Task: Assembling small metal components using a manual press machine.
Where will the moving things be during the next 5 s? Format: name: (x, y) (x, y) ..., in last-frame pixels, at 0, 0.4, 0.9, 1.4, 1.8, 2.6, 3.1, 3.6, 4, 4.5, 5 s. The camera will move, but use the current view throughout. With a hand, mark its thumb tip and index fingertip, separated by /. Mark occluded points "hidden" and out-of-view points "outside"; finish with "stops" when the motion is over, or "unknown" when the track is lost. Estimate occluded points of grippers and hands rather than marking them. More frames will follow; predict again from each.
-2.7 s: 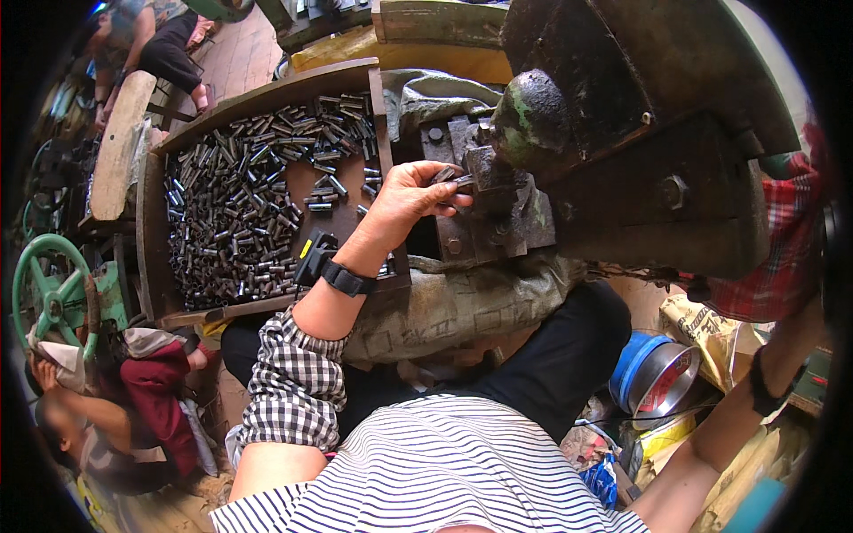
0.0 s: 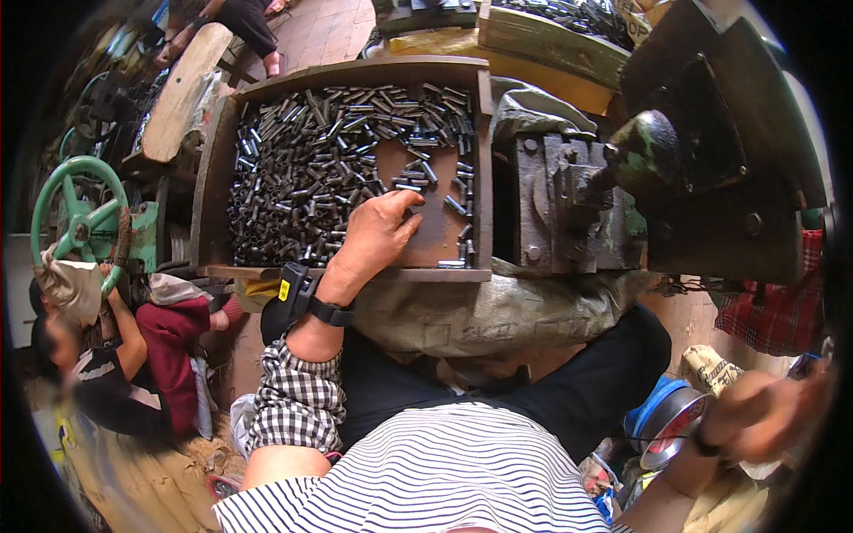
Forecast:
small metal sleeve: (454, 205) (470, 200) (490, 193) (485, 227) (489, 218) (493, 219) (489, 273) (462, 269) (377, 198) hidden hidden
small metal sleeve: hidden hidden hidden hidden hidden hidden hidden hidden (429, 175) (436, 191) (478, 213)
left hand: (419, 218)/(420, 201) (396, 221)/(393, 210) (464, 228)/(460, 218) (461, 236)/(455, 225) (458, 207)/(470, 204) (476, 220)/(478, 215) (489, 281)/(490, 252) (473, 297)/(495, 255) (373, 206)/(383, 193) (399, 223)/(400, 208) (466, 254)/(460, 237)
right hand: (730, 361)/(750, 352) (459, 214)/(458, 210) (485, 205)/(498, 200) (482, 236)/(485, 215) (504, 215)/(500, 213) (510, 209)/(506, 220) (499, 249)/(501, 254) (472, 274)/(465, 273) (437, 182)/(448, 180) (441, 196)/(450, 186) (483, 224)/(488, 214)

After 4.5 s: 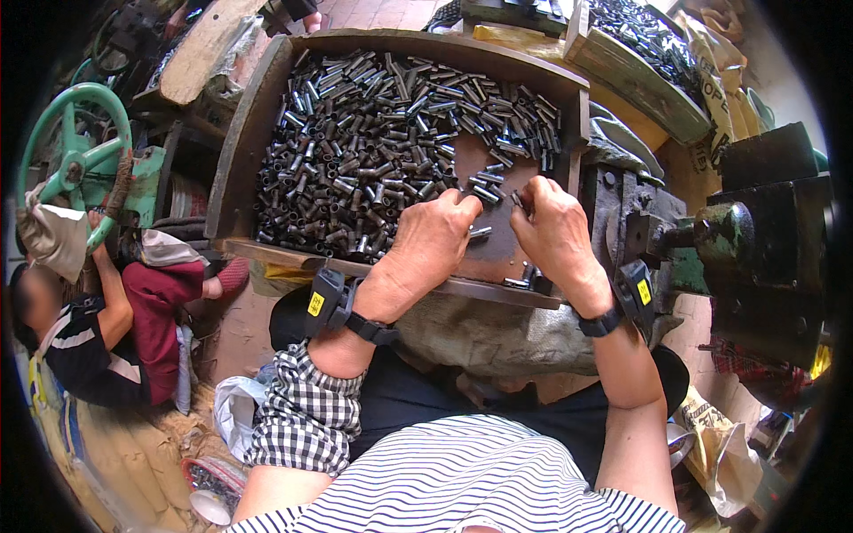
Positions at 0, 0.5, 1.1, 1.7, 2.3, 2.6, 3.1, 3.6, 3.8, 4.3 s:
small metal sleeve: hidden hidden (522, 254) (524, 237) (522, 233) (521, 230) (493, 210) (463, 189) (430, 181) (452, 193)
small metal sleeve: (516, 200) (565, 238) (564, 255) (567, 252) (571, 248) (563, 249) (560, 267) (475, 191) (442, 182) (463, 194)
left hand: (465, 227)/(470, 209) (525, 274)/(522, 254) (545, 267)/(534, 252) (554, 251)/(549, 247) (551, 243)/(551, 241) (547, 240)/(546, 239) (524, 268)/(562, 244) (478, 194)/(485, 186) (450, 185)/(454, 177) (441, 247)/(437, 236)
right hand: (521, 207)/(533, 198) (568, 252)/(575, 241) (577, 259)/(570, 257) (570, 268)/(566, 247) (589, 245)/(584, 243) (583, 246)/(578, 245) (580, 251)/(578, 254) (528, 180)/(532, 173) (510, 166)/(507, 157) (519, 190)/(526, 176)

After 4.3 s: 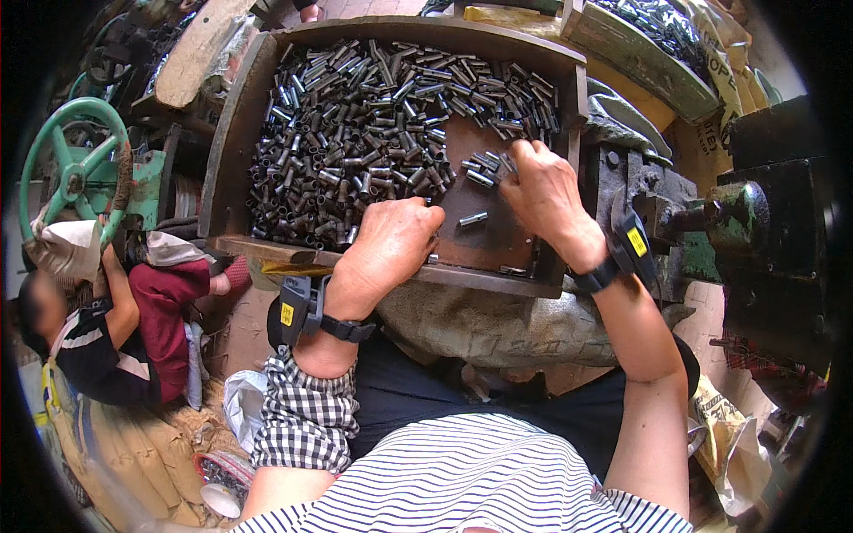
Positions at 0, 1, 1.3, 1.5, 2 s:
small metal sleeve: (440, 180) (486, 205) (496, 205) (496, 208) (512, 227)
small metal sleeve: (452, 180) (497, 206) (510, 207) (512, 208) (526, 232)
small metal sleeve: (508, 164) (543, 239) (547, 232) (545, 233) (556, 258)
left hand: (435, 236)/(430, 224) (511, 221)/(517, 217) (525, 217)/(528, 216) (527, 219)/(528, 218) (542, 251)/(540, 249)
right hand: (515, 174)/(522, 159) (554, 244)/(548, 230) (565, 242)/(562, 230) (568, 240)/(564, 230) (576, 259)/(573, 250)

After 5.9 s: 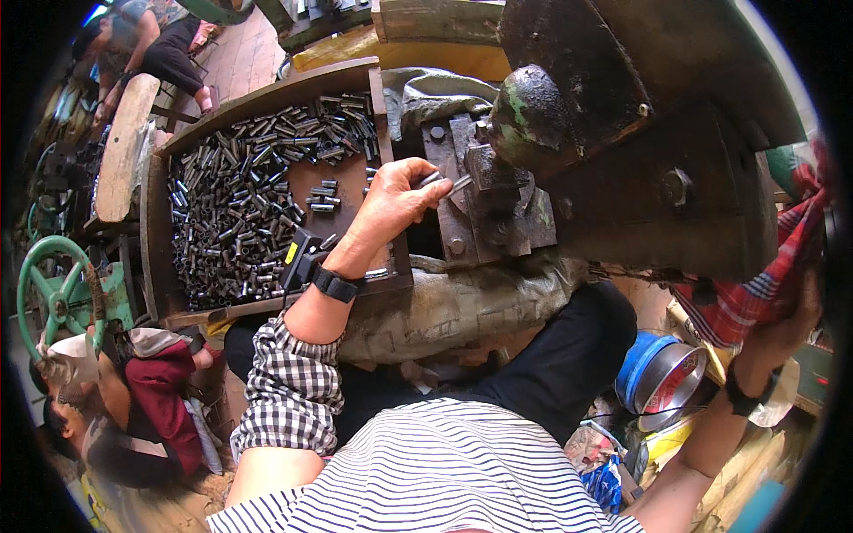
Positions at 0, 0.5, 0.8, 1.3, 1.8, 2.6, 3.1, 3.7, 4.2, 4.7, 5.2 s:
green press handwheel with red plaid cloth: (793, 200) (790, 199) (789, 199) (787, 199) (781, 214) stops
small metal sleeve: (429, 180) (466, 181) (472, 175) hidden hidden hidden hidden hidden hidden hidden hidden
small metal sleeve: hidden hidden hidden hidden hidden (343, 241) (364, 246) (359, 243) (358, 244) (355, 248) (332, 240)
small metal pin: hidden hidden hidden hidden (320, 237) (325, 237) (328, 237) (345, 248) (348, 246) hidden hidden
left hand: (451, 185)/(446, 180) (454, 183)/(461, 172) (464, 175)/(468, 168) (466, 174)/(462, 169) (329, 241)/(327, 227) (311, 254)/(308, 253) (336, 247)/(333, 238) (333, 248)/(343, 236) (339, 240)/(347, 237) (341, 241)/(349, 246) (331, 257)/(336, 228)

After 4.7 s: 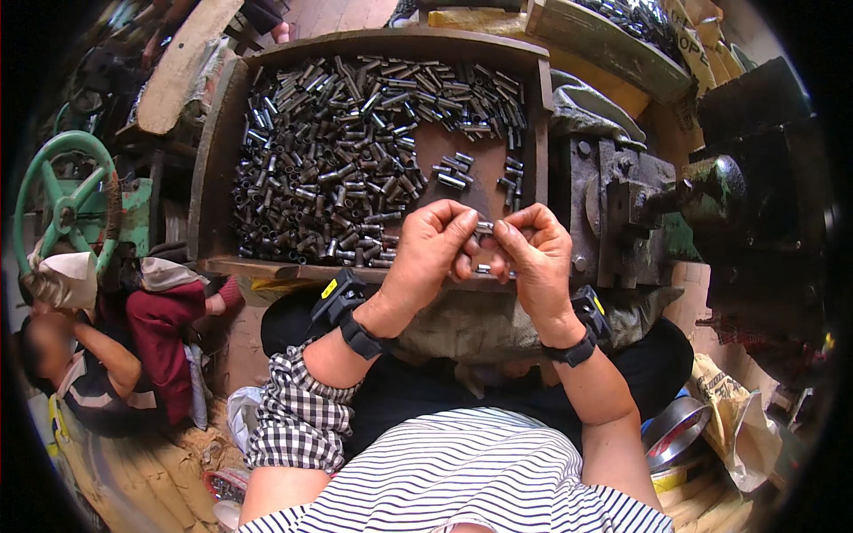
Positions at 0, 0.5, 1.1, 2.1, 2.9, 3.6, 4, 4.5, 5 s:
small metal sleeve: (485, 228) (464, 209) hidden (500, 214) (502, 214) hidden hidden hidden hidden
small metal sleeve: hidden hidden (493, 180) (535, 226) (537, 228) (526, 237) (543, 231) (587, 180) (607, 204)
left hand: (474, 214)/(476, 224) (461, 228)/(467, 199) (473, 243)/(479, 225) (513, 223)/(517, 219) (518, 222)/(521, 221) (516, 231)/(517, 230) (532, 227)/(525, 223) (577, 178)/(571, 178) (602, 203)/(596, 203)
right hand: (505, 225)/(510, 226) (486, 208)/(491, 216) (494, 191)/(507, 183) (557, 217)/(552, 222) (558, 218)/(554, 227) (541, 230)/(535, 238) (791, 430)/(800, 402) (800, 331)/(807, 320) unknown

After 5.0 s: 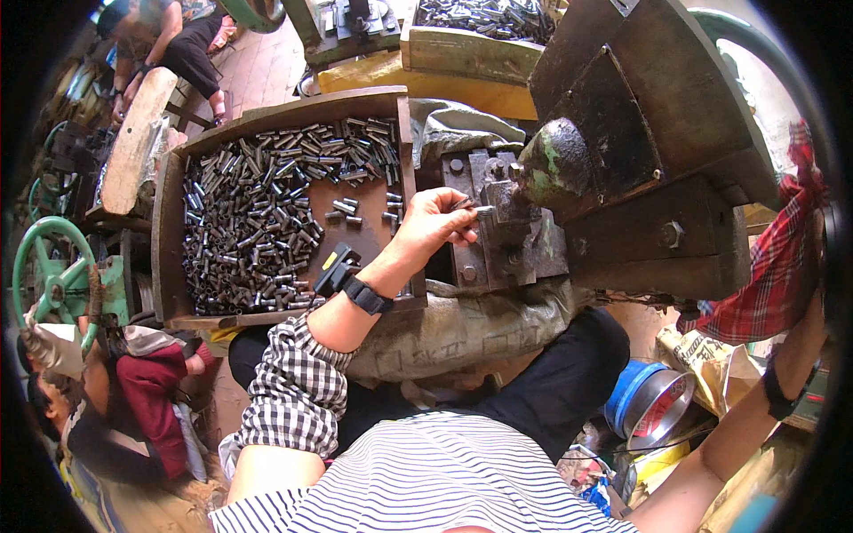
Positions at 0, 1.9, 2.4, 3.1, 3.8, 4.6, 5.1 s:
green press handwheel with red plaid cloth: (773, 193) (760, 207) (680, 148) (680, 148) (680, 148) hidden hidden
left hand: (474, 210)/(472, 210) (438, 234)/(432, 216) (295, 258)/(287, 243) (319, 263)/(320, 254) (355, 268)/(354, 260) (370, 259)/(375, 253) (370, 259)/(381, 254)
right hand: (823, 223)/(811, 204) (779, 291)/(792, 269) (446, 322)/(446, 299) (360, 212)/(364, 194) (382, 223)/(383, 210) (407, 266)/(402, 253) (403, 260)/(401, 258)

